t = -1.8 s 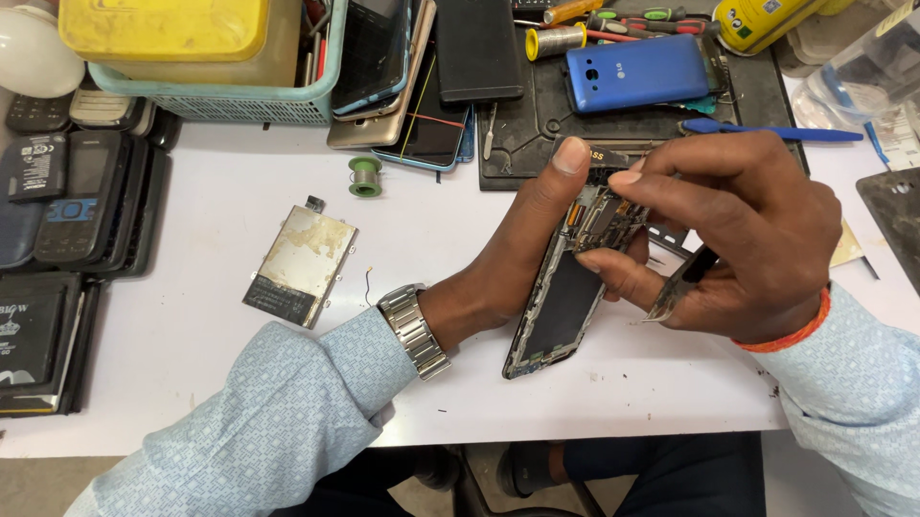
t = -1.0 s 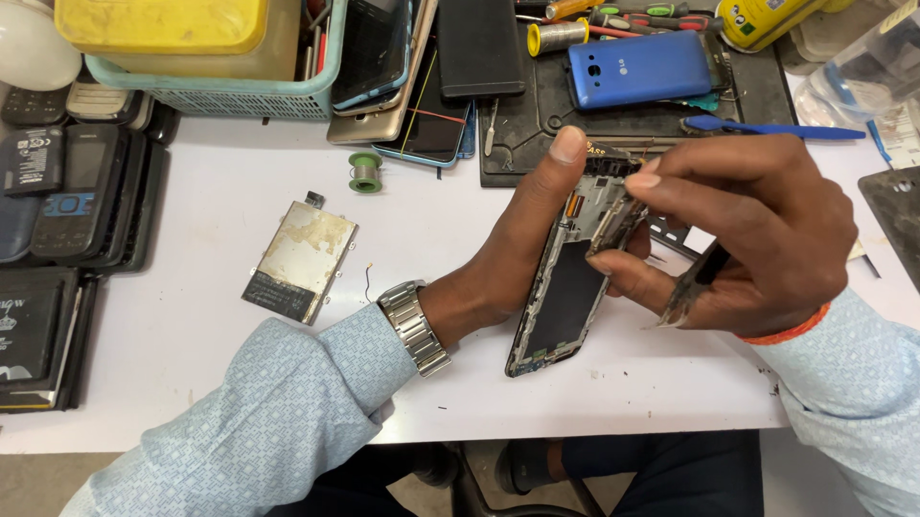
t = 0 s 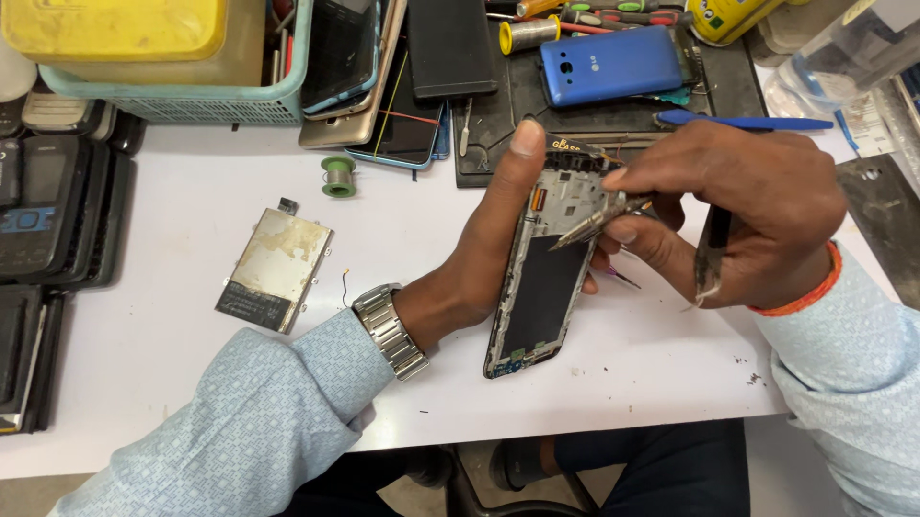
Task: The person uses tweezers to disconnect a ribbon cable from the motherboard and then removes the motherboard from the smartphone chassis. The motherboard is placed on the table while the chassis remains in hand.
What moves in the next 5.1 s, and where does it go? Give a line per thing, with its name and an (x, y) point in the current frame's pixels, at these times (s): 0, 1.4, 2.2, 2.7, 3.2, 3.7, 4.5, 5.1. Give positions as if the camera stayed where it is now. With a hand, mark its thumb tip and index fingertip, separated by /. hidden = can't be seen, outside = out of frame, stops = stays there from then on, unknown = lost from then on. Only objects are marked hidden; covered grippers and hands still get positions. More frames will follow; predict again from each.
smartphone chassis: (549, 269) (526, 243) (478, 251) (480, 303) (482, 295) (487, 297) (503, 317) (504, 324)
phone motherboard: (599, 221) (555, 170) (480, 186) (461, 224) (462, 220) (468, 226) (487, 231) (523, 287)
curved metal tweezers: (712, 247) (668, 200) (546, 150) (507, 175) (503, 177) (518, 177) (542, 222) (608, 271)
left hand: (515, 140)/(614, 224) (498, 102)/(603, 134) (470, 110)/(489, 135) (451, 242)/(437, 194) (456, 250)/(443, 203) (455, 250)/(440, 210) (481, 266)/(484, 214) (518, 325)/(501, 296)
right hand: (609, 228)/(624, 177) (580, 189)/(597, 157) (502, 171)/(493, 150) (471, 202)/(463, 176) (468, 197)/(476, 167) (488, 196)/(495, 173) (499, 235)/(478, 180) (560, 269)/(547, 262)

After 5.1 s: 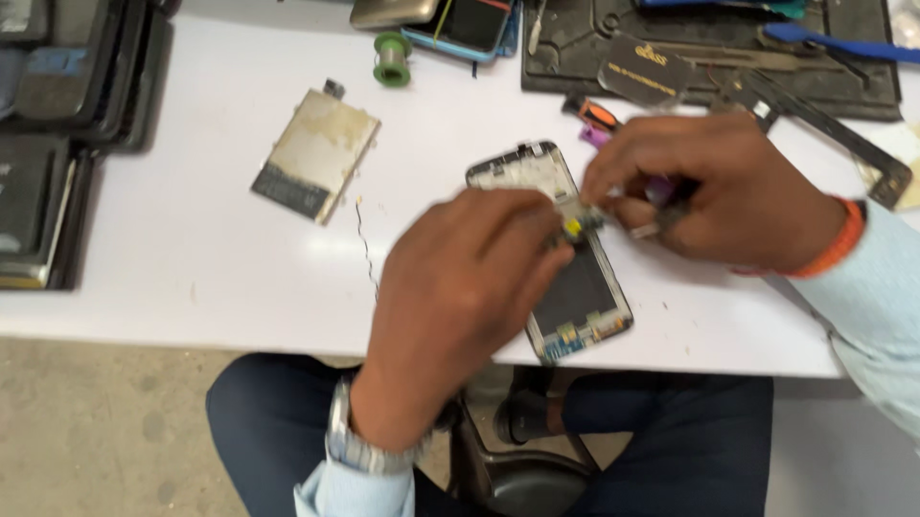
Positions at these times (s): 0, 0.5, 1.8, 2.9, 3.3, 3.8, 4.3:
phone motherboard: (572, 221) (574, 289) (577, 312) (571, 251) (566, 239) (565, 241) (571, 229)
curved metal tweezers: (667, 215) (699, 247) (658, 268) (633, 236) (615, 216) (604, 206) (598, 183)
left hand: (564, 257)/(551, 223) (580, 350)/(571, 327) (583, 369)/(576, 358) (555, 329)/(565, 292) (553, 301)/(555, 280) (547, 295)/(551, 277) (555, 287)/(564, 263)
right hand: (611, 210)/(599, 200) (627, 228)/(616, 189) (648, 270)/(651, 245) (609, 265)/(609, 227) (602, 239)/(604, 209) (591, 224)/(595, 198) (593, 205)/(588, 182)

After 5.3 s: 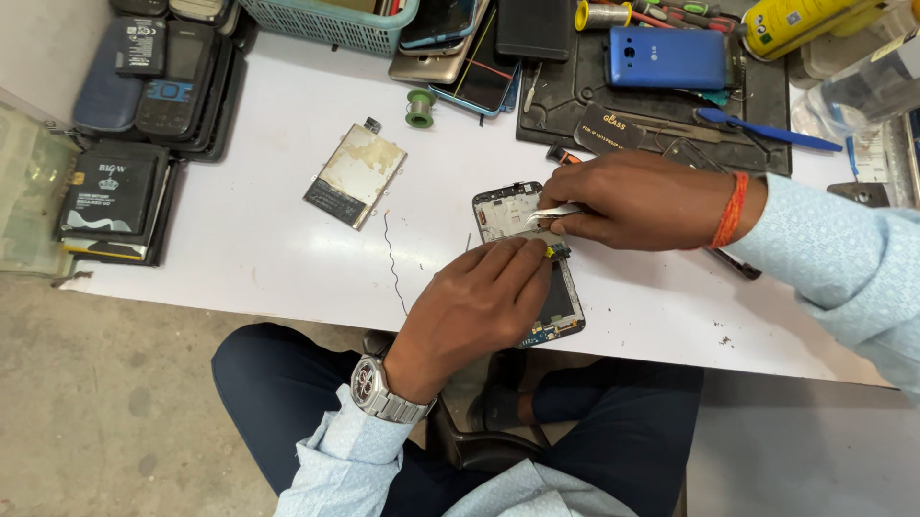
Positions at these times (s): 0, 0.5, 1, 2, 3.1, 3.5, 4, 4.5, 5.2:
phone motherboard: (539, 244) (537, 245) (538, 246) (533, 241) (539, 250) (529, 246) (526, 238) (523, 245) (503, 241)
curved metal tweezers: (561, 213) (571, 215) (560, 221) (576, 220) hidden hidden (623, 220) stops
left hand: (521, 285)/(529, 264) (523, 287)/(532, 272) (523, 295)/(532, 274) (520, 288)/(528, 273) (525, 289)/(535, 263) (521, 287)/(523, 269) (510, 276)/(523, 251) (508, 272)/(512, 248) (473, 253)/(416, 189)
right hand: (560, 237)/(552, 217) (563, 273)/(545, 216) (563, 292)/(547, 220) (576, 295)/(538, 198) (558, 232)/(551, 224) (566, 224)/(555, 222) (541, 213)/(536, 207) (531, 358)/(565, 273) (522, 246)/(521, 226)

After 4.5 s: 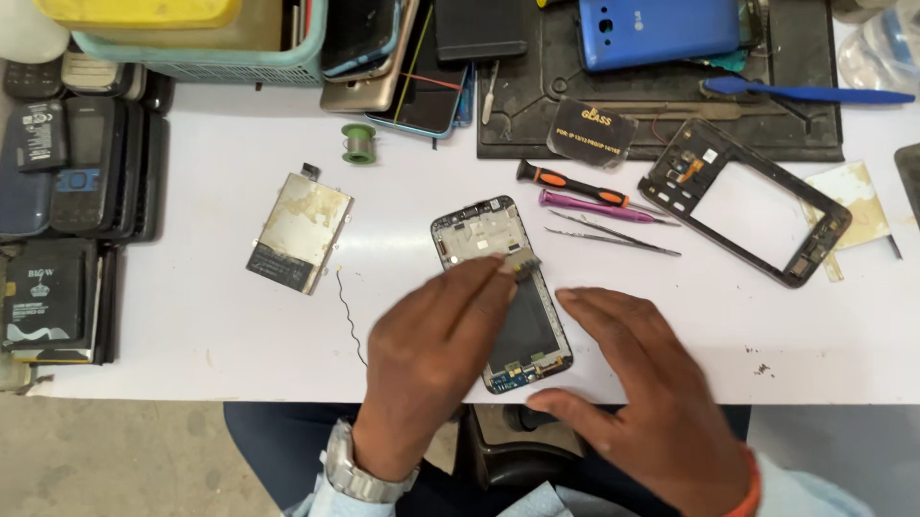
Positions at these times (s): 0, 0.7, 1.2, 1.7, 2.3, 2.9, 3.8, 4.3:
smartphone chassis: (506, 297) (506, 297) (531, 309) (582, 401) (651, 484) outside outside outside
phone motherboard: (513, 266) (494, 259) (527, 300) (638, 411) (681, 489) (727, 509) outside outside
left hand: (500, 298)/(500, 272) (459, 281)/(384, 221) (525, 331)/(484, 297) (577, 429)/(557, 420) (628, 497)/(604, 472) outside/(614, 505) outside outside
right hand: (537, 389)/(565, 293) (515, 262)/(512, 240) (570, 296)/(549, 278) (678, 398)/(676, 353) (700, 489)/(707, 459) (747, 475)/(758, 488) (744, 507)/outside outside

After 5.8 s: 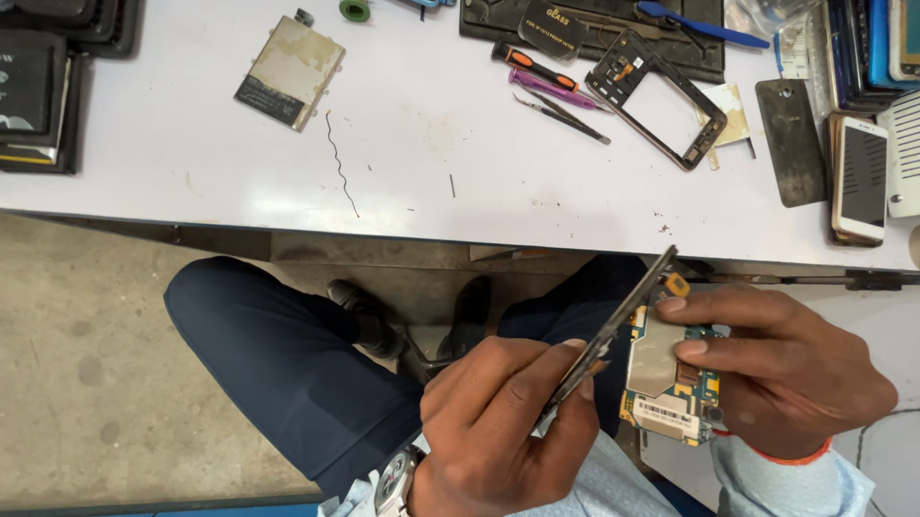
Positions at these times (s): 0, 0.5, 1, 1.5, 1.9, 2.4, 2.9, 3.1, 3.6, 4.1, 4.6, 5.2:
smartphone chassis: (609, 335) (628, 333) (630, 305) (621, 334) (619, 344) (608, 361) (623, 368) (615, 362) (494, 218) (466, 198) (475, 199) (481, 211)
phone motherboard: (673, 376) (722, 367) (718, 269) (644, 247) (629, 253) (610, 262) (614, 269) (608, 265) (490, 157) (466, 144) (486, 140) (492, 139)
left hand: (581, 371)/(568, 342) (605, 382)/(599, 350) (635, 340)/(610, 360) (606, 308)/(601, 324) (600, 312)/(595, 334) (575, 304)/(579, 330) (581, 307)/(577, 346) (574, 303)/(573, 340) (477, 195)/(470, 212) (451, 173)/(433, 111) (471, 165)/(463, 123) (479, 161)/(462, 134)
right hand: (692, 319)/(685, 325) (713, 328)/(739, 302) (741, 266)/(750, 255) (656, 295)/(692, 211) (659, 312)/(663, 224) (652, 318)/(634, 246) (661, 324)/(633, 242) (653, 318)/(627, 241) (516, 196)/(509, 142) (491, 184)/(486, 136) (519, 150)/(513, 123) (492, 293)/(494, 254)

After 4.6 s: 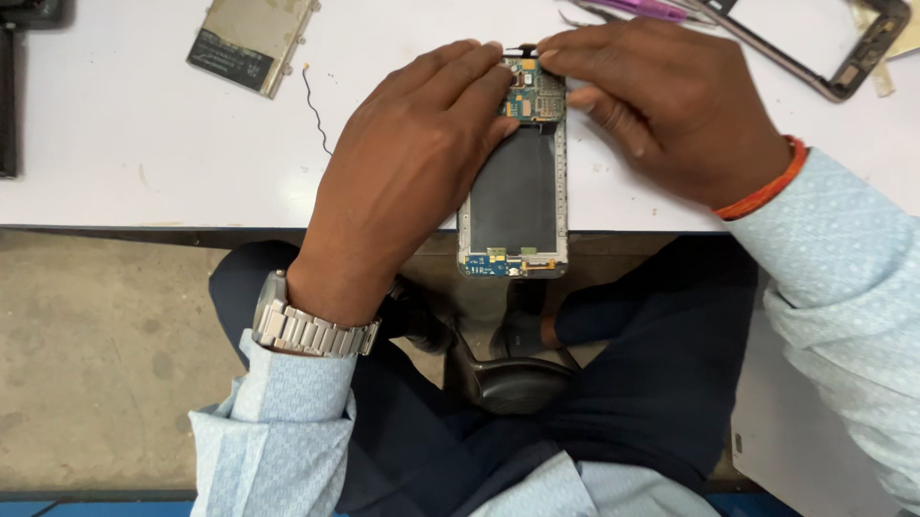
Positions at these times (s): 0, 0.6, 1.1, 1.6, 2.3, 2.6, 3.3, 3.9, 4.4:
smartphone chassis: (515, 169) (523, 185) (524, 179) (524, 179) (524, 179) (524, 179) (519, 185) (517, 148) (529, 137)
phone motherboard: (529, 92) (535, 87) (526, 64) (525, 52) (512, 67) (508, 62) (489, 40) (447, 22) outside
left hand: (510, 126)/(496, 72) (518, 118)/(495, 85) (503, 79)/(492, 68) (497, 58)/(486, 56) (496, 82)/(485, 52) (490, 80)/(478, 60) (470, 61)/(456, 43) (428, 36)/(419, 31) (378, 7)/(395, 10)
right hand: (573, 101)/(564, 64) (546, 287)/(545, 239) (591, 171)/(602, 122) (555, 59)/(543, 33) (546, 80)/(539, 52) (546, 100)/(544, 57) (545, 155)/(539, 128) (518, 104)/(524, 87) outside

